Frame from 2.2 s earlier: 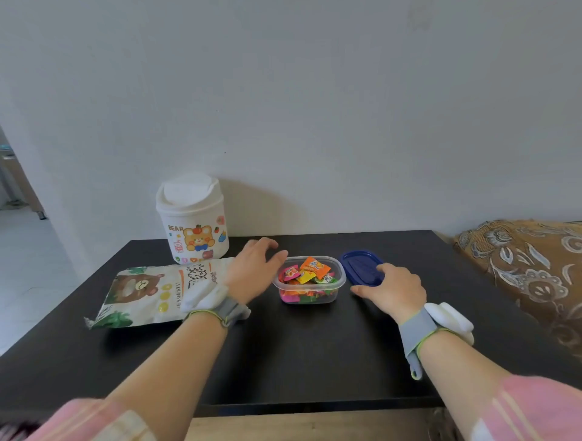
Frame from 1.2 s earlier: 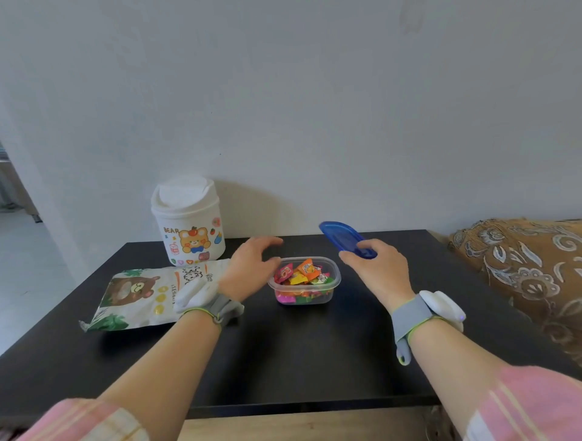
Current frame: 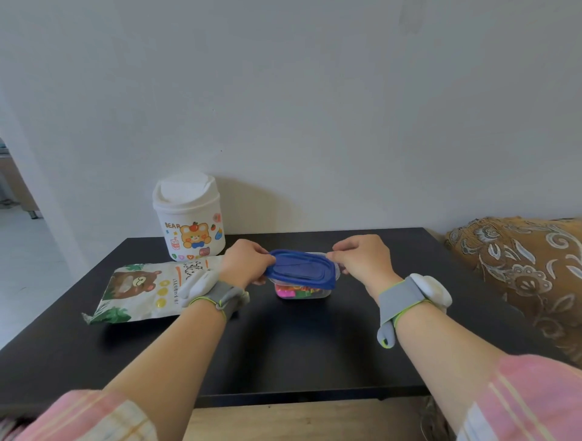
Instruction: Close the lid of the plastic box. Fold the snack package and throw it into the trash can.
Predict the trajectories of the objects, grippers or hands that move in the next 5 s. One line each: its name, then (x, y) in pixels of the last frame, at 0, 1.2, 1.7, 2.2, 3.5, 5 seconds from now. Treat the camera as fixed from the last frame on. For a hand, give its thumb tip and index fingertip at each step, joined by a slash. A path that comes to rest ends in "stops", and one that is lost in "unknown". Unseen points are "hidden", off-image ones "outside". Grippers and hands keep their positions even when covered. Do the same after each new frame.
blue plastic lid: (301, 269) (305, 261) (310, 257) (309, 260) (318, 250) (299, 246)
clear plastic box of candies: (304, 284) (305, 284) (308, 283) (308, 285) (315, 271) (320, 265)
white snack package with bear print: (158, 290) (158, 290) (158, 290) (158, 290) (158, 290) (180, 289)
left hand: (271, 256)/(271, 255) (278, 262)/(276, 263) (284, 241)/(279, 260) (288, 238)/(280, 261) (288, 251)/(285, 248) (159, 282)/(146, 273)
right hand: (327, 253)/(332, 248) (331, 260)/(335, 269) (323, 241)/(323, 256) (322, 240)/(317, 258) (333, 242)/(339, 267) (232, 268)/(243, 286)

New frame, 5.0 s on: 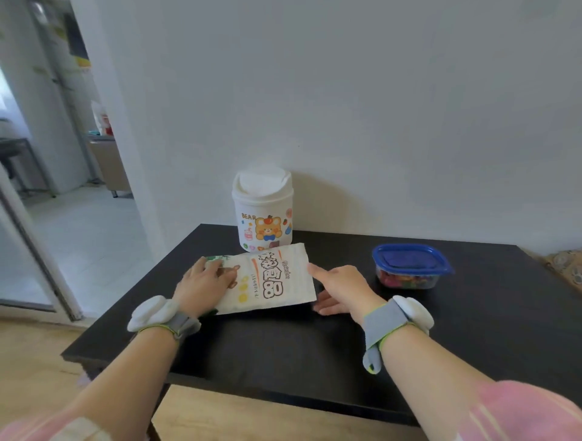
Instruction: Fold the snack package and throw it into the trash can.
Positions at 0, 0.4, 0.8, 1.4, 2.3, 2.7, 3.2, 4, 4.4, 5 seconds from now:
white snack package with bear print: (253, 281) (274, 271) (310, 243) (330, 249) (336, 257) (331, 276) (330, 269) (328, 261) (338, 257) (344, 249)
left hand: (232, 270)/(219, 260) (239, 246)/(223, 253) (274, 241)/(271, 240) (295, 251)/(295, 256) (288, 261)/(300, 253) (285, 257)/(297, 252) (295, 257)/(289, 245) (316, 250)/(313, 251) (312, 254)/(313, 259) (308, 255)/(319, 249)
right hand: (306, 267)/(314, 287) (322, 273)/(320, 255) (338, 248)/(339, 247) (359, 258)/(357, 247) (376, 264)/(366, 256) (385, 243)/(368, 253) (362, 257)/(367, 248) (345, 270)/(341, 264) (359, 264)/(354, 254) (368, 262)/(362, 248)

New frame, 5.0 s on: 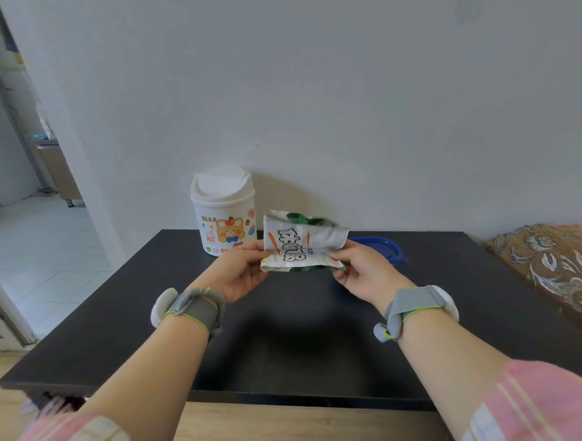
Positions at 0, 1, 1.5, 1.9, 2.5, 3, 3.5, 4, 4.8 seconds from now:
blue plastic lid: (376, 248) (376, 248) (376, 248) (376, 248) (376, 248) (376, 248) (376, 248) (354, 240) (348, 225)
clear plastic box of candies: (346, 266) (346, 266) (346, 266) (346, 266) (346, 266) (346, 266) (346, 266) (360, 265) (343, 249)
white snack package with bear print: (302, 244) (310, 229) (323, 208) (308, 173) (275, 202) hidden hidden hidden hidden
small white swing-lid trash can: (225, 211) (225, 210) (249, 227) (256, 236) (261, 245) (260, 242) (260, 233) (257, 222) (245, 211)
left hand: (270, 252)/(280, 246) (240, 220)/(226, 187) (263, 190)/(232, 212) (255, 190)/(232, 217) (262, 195)/(257, 195) (270, 205)/(279, 195) (270, 216)/(270, 190) (279, 212)/(267, 180) (270, 223)/(283, 208)
right hand: (328, 255)/(321, 242) (327, 228)/(344, 211) (336, 207)/(352, 193) (332, 169)/(344, 146) (280, 180)/(285, 197) (312, 181)/(309, 203) (340, 207)/(333, 217) (341, 245)/(348, 250) (355, 248)/(347, 232)

